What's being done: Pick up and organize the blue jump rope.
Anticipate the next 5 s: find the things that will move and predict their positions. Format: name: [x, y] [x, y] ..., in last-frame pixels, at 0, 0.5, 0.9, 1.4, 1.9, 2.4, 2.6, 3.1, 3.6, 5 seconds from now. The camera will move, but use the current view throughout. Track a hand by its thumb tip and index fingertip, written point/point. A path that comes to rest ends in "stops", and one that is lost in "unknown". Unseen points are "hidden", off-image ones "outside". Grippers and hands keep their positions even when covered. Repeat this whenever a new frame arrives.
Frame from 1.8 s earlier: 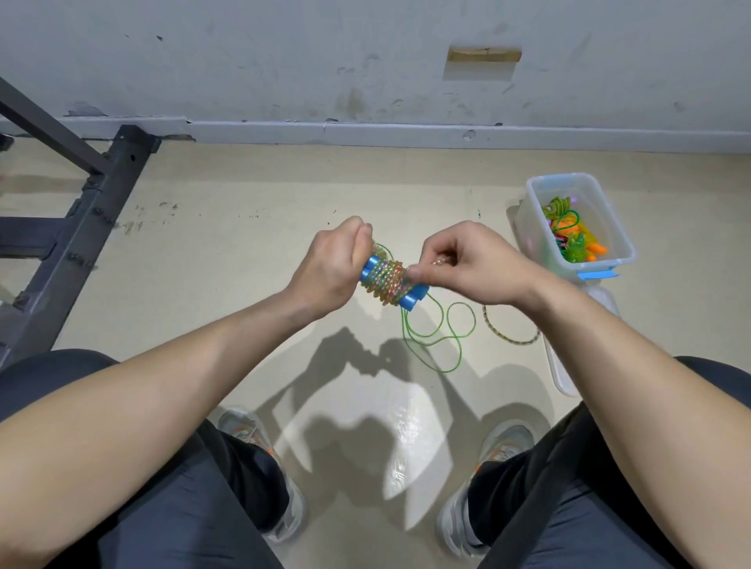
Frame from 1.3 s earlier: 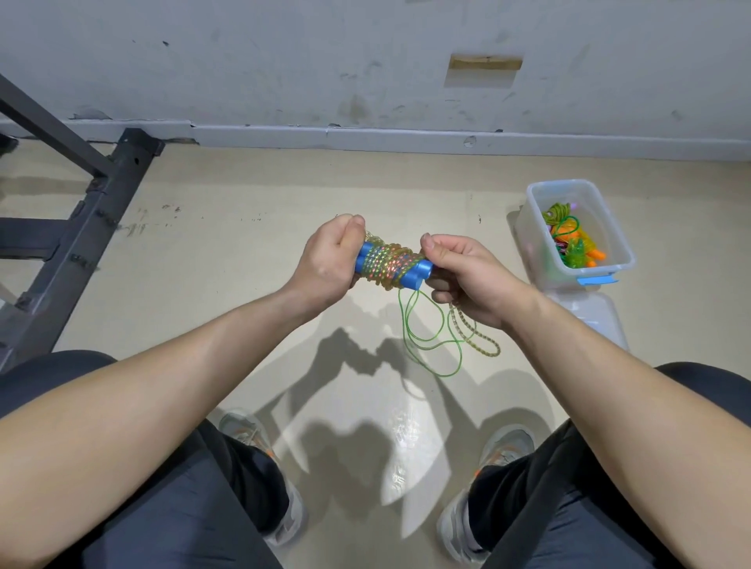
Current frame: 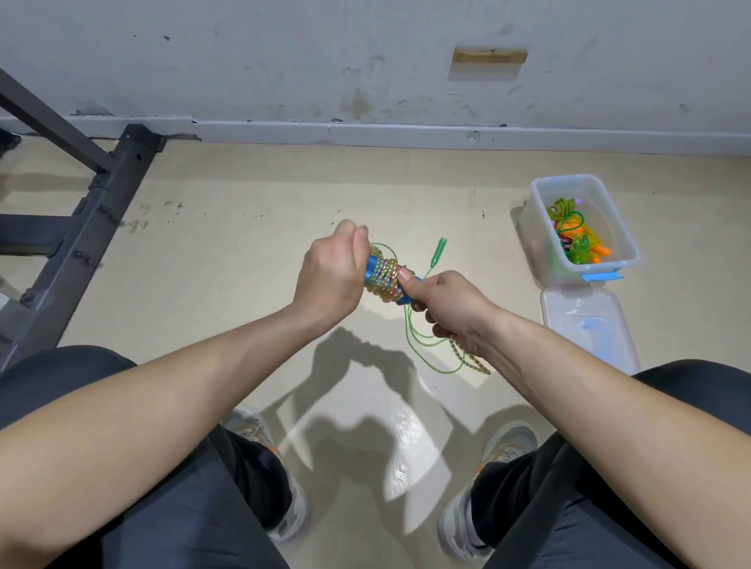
blue-handled jump rope with multicolored cord: [385, 278] [386, 305] [388, 303] [395, 297] [398, 292] [396, 298] [399, 299] [395, 297] [397, 294] [411, 270]
left hand: [358, 227]/[348, 255] [417, 280]/[391, 304] [401, 270]/[399, 293] [401, 266]/[405, 268] [390, 266]/[405, 275] [417, 263]/[414, 269] [409, 266]/[411, 271] [399, 260]/[403, 268] [402, 256]/[406, 268] [404, 279]/[412, 269]
right hand: [396, 267]/[412, 303] [396, 291]/[411, 313] [388, 286]/[406, 288] [402, 284]/[402, 287] [400, 278]/[410, 278] [402, 282]/[414, 283] [403, 286]/[413, 287] [401, 276]/[410, 287] [403, 272]/[414, 279] [432, 253]/[436, 259]

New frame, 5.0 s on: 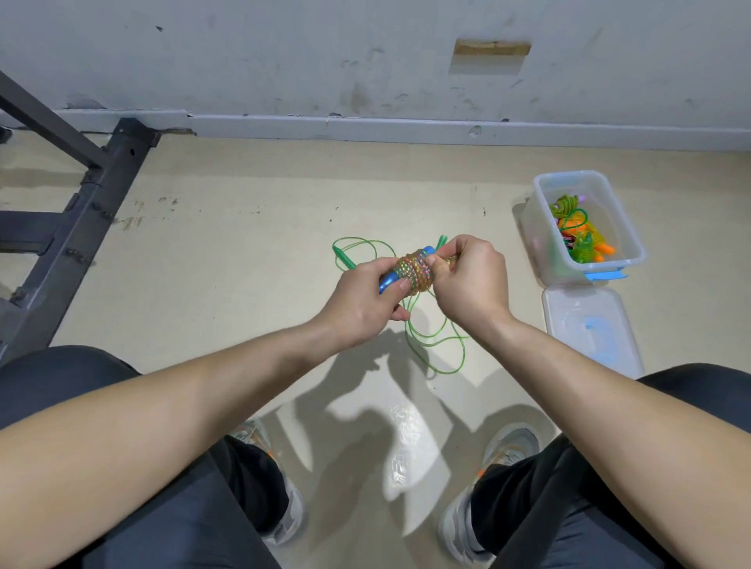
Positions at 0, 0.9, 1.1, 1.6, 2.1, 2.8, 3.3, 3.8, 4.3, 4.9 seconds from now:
blue-handled jump rope with multicolored cord: [411, 271] [408, 255] [407, 256] [391, 237] [392, 253] [390, 261] [415, 276] [418, 274] [408, 271] [411, 275]
left hand: [403, 280]/[411, 269] [408, 263]/[409, 269] [402, 262]/[404, 267] [403, 236]/[378, 222] [383, 207]/[399, 226] [380, 209]/[389, 231] [418, 232]/[419, 247] [413, 232]/[415, 246] [403, 230]/[417, 239] [396, 230]/[408, 243]
right hand: [433, 253]/[436, 260] [426, 259]/[414, 261] [423, 264]/[405, 268] [423, 266]/[402, 258] [397, 264]/[399, 288] [409, 236]/[402, 242] [426, 221]/[420, 237] [432, 217]/[439, 238] [414, 220]/[401, 210] [408, 225]/[401, 228]

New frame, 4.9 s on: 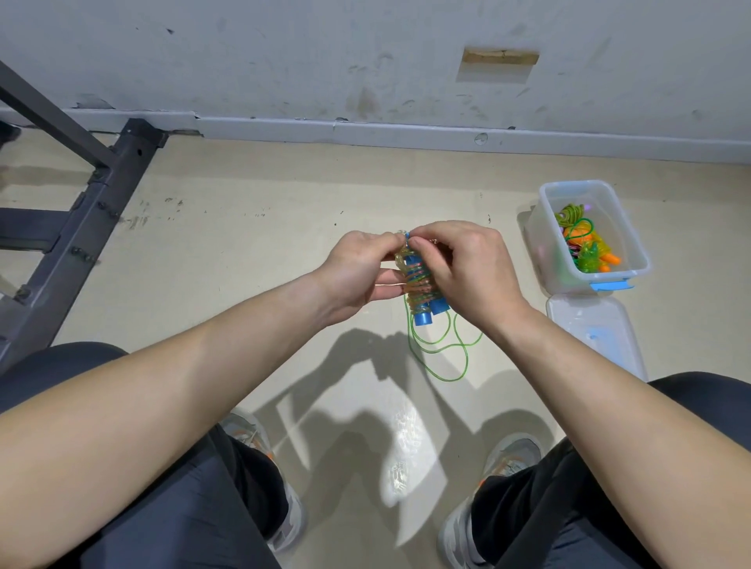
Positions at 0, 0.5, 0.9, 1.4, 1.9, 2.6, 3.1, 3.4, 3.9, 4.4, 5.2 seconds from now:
blue-handled jump rope with multicolored cord: [419, 284] [415, 295] [421, 299] [418, 305] [412, 306] [425, 294] [430, 287] [425, 285] [424, 288] [427, 281] [424, 289]
left hand: [405, 238]/[417, 251] [404, 249]/[401, 256] [398, 270]/[408, 265] [409, 275]/[406, 267] [408, 271]/[380, 255] [409, 275]/[390, 260] [383, 271]/[388, 263] [389, 280]/[386, 286] [409, 270]/[394, 276] [396, 252]/[399, 258] [406, 268]/[389, 254]
right hand: [417, 233]/[410, 236] [416, 249]/[414, 254] [420, 255]/[417, 259] [417, 260]/[418, 264] [417, 256]/[411, 261] [391, 309]/[410, 288] [418, 310]/[421, 293] [424, 304]/[425, 286] [422, 305]/[426, 293] [427, 298]/[433, 292] [410, 292]/[417, 280]

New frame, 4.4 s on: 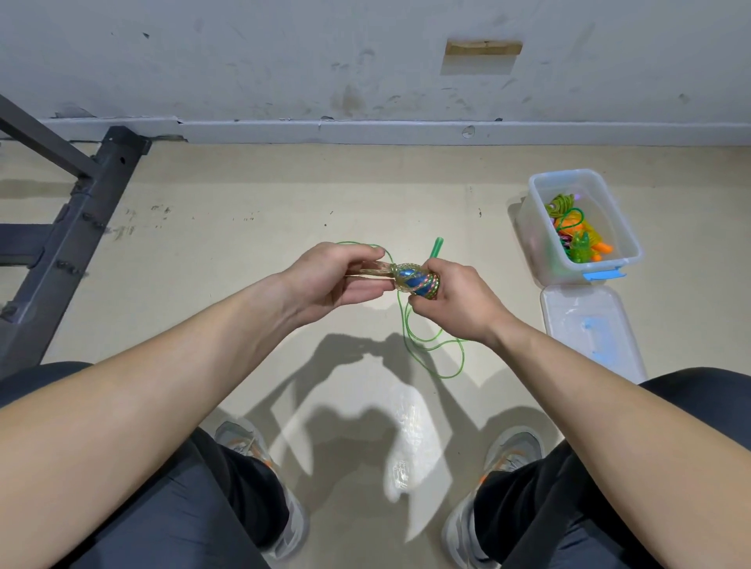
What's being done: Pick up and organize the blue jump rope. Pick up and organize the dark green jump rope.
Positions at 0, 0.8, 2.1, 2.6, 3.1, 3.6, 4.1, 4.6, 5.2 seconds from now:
blue-handled jump rope with multicolored cord: [417, 280] [414, 289] [581, 225] [563, 223] [578, 201] [566, 210] stops
dark green jump rope: [412, 324] [412, 324] [412, 324] [412, 324] [412, 324] [412, 324] [412, 324] [412, 324] [403, 304]
left hand: [383, 253]/[386, 259] [394, 269]/[375, 255] [574, 192]/[576, 194] [555, 206]/[551, 206] [561, 184]/[561, 191] [543, 202]/[539, 202] [484, 221]/[477, 224] [392, 330]/[391, 324] [358, 275]/[353, 275]
right hand: [417, 298]/[423, 292] [399, 293]/[406, 280] [579, 235]/[597, 228] [562, 220]/[570, 228] [585, 208]/[593, 196] [588, 207]/[577, 200] [522, 214]/[514, 216] [451, 323]/[447, 318] [431, 259]/[431, 257]

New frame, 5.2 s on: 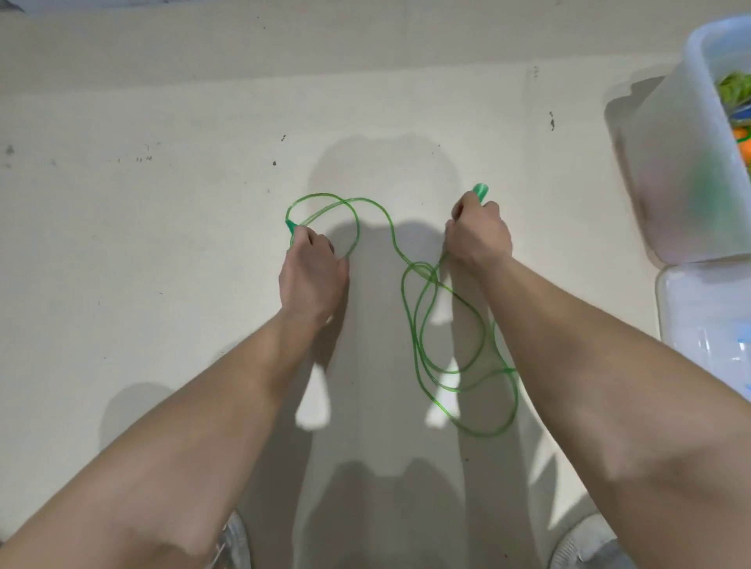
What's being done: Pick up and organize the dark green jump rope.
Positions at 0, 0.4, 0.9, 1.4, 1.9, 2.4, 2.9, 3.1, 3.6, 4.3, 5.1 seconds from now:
dark green jump rope: [413, 282] [419, 284] [394, 190] [242, 273] outside [73, 211] [291, 259] [251, 239] [337, 408] [296, 502] [252, 542]
left hand: [333, 259]/[326, 260] [292, 265]/[309, 270] unknown
right hand: [462, 222]/[461, 217] [479, 230]/[502, 205] unknown

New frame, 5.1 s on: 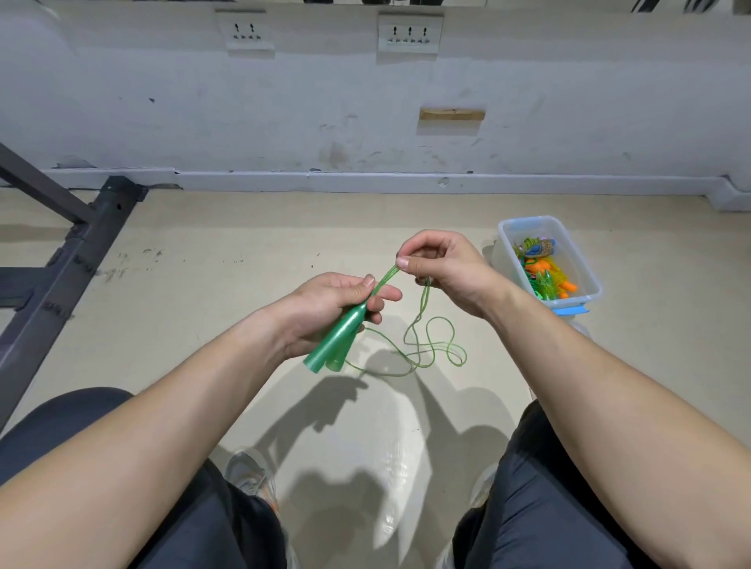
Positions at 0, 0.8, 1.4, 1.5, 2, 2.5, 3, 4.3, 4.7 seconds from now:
dark green jump rope: [338, 336] [344, 308] [353, 311] [344, 297] [347, 286] [352, 270] [363, 306] [354, 325] [353, 328]
left hand: [377, 283]/[397, 300] [344, 259]/[348, 258] [354, 272]/[352, 255] [337, 261]/[334, 243] [341, 259]/[342, 259] [342, 249]/[353, 238] [372, 273]/[381, 256] [372, 283]/[370, 279] [375, 291]/[377, 289]
right hand: [396, 266]/[403, 260] [344, 300]/[346, 303] [372, 290]/[371, 306] [376, 291]/[366, 301] [352, 329]/[335, 313] [362, 305]/[358, 327] [395, 271]/[387, 278] [384, 270]/[385, 281] [388, 270]/[388, 277]

